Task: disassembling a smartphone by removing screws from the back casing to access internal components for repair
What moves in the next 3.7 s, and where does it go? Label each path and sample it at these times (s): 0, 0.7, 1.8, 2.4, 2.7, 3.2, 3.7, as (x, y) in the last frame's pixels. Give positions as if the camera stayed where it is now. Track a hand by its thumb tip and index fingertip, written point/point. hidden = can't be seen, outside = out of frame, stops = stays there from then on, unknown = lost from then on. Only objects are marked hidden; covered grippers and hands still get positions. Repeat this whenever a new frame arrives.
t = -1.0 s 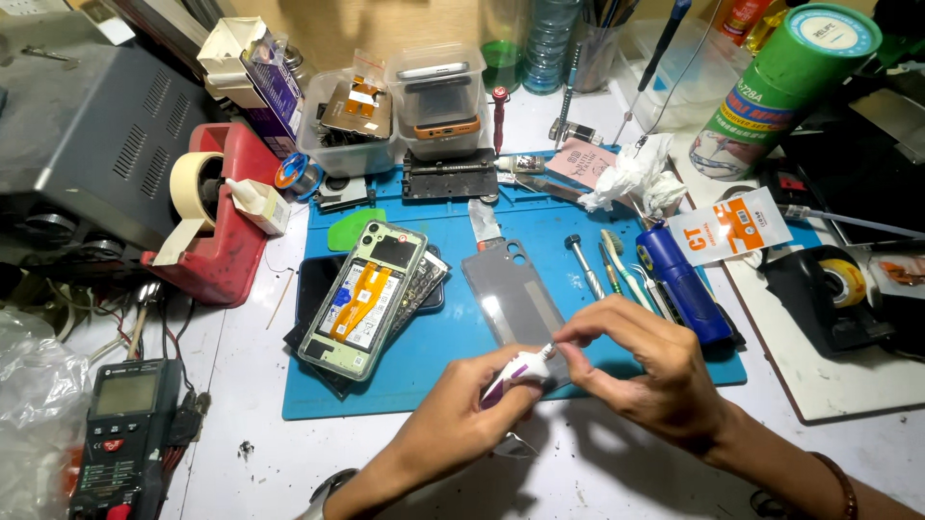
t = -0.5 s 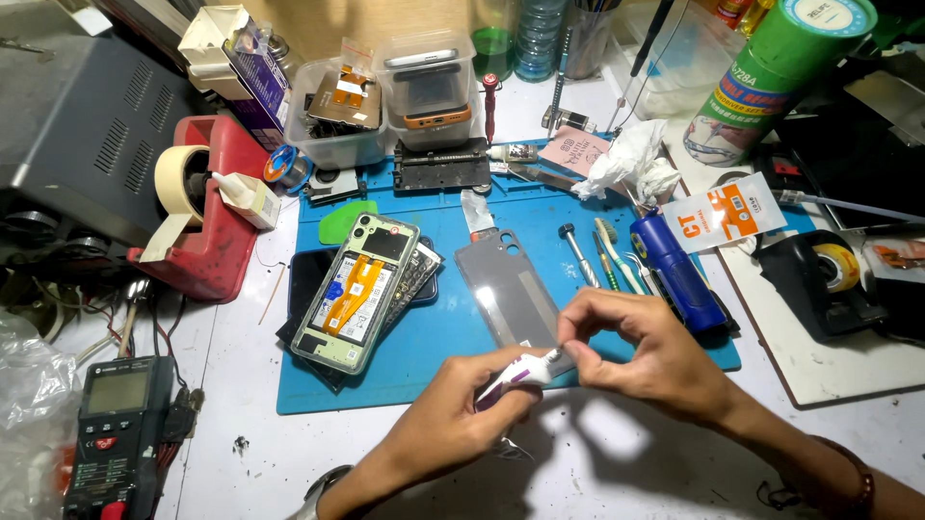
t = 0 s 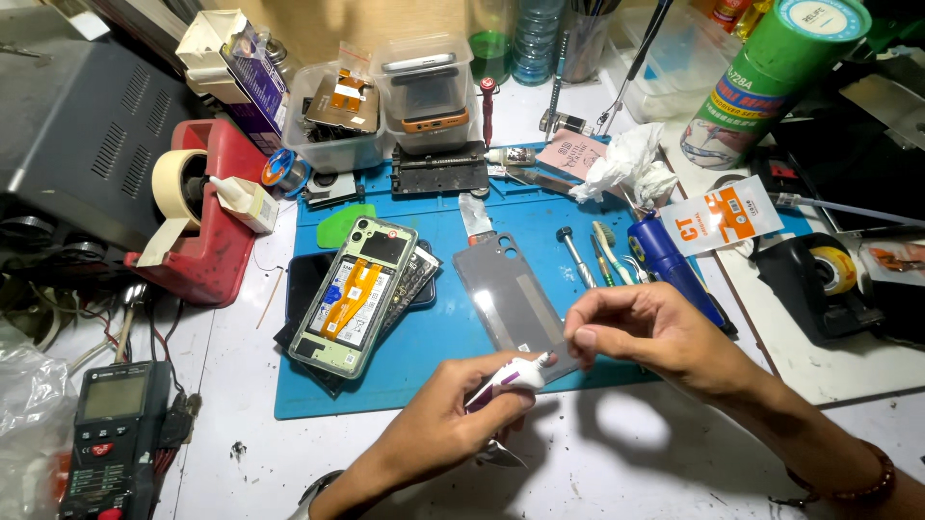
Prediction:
white and purple glue tube: (506, 384) (490, 374) (480, 368) (476, 360) (475, 366) stops
crumpled white tissue: (617, 165) (617, 165) (598, 178) (591, 179) (601, 173) (594, 186) (573, 186)
left hand: (528, 395)/(539, 400) (512, 385)/(541, 350) (501, 366)/(526, 329) (490, 350)/(512, 321) (491, 354)/(513, 325) stops
right hand: (577, 338)/(571, 350) (652, 189)/(640, 167) (633, 177)/(659, 194) (552, 364)/(551, 320) (637, 187)/(636, 155) (628, 183)/(642, 176) (629, 185)/(657, 179)

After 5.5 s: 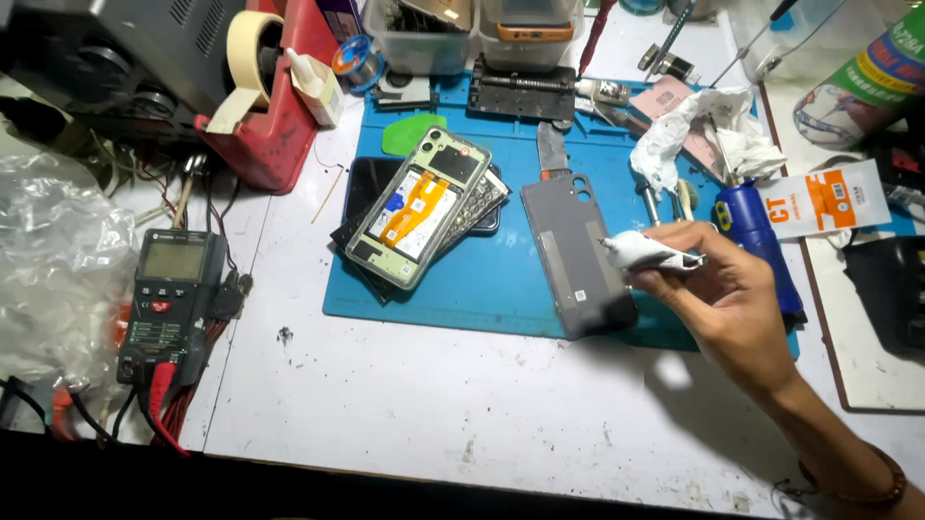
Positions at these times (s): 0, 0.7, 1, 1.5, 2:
white and purple glue tube: (647, 254) (652, 251) (655, 251) (628, 288) (519, 345)
opened green smartphone with orange flex cable: (418, 207) (437, 204) (435, 204) (502, 233) (509, 289)
left hand: outside (442, 237)/(407, 158) (448, 235)/(408, 183) (496, 202)/(521, 193) (480, 213)/(545, 223)
right hand: (643, 282)/(653, 263) (652, 266)/(636, 254) (657, 270)/(640, 254) (626, 311)/(604, 282) (537, 354)/(494, 331)

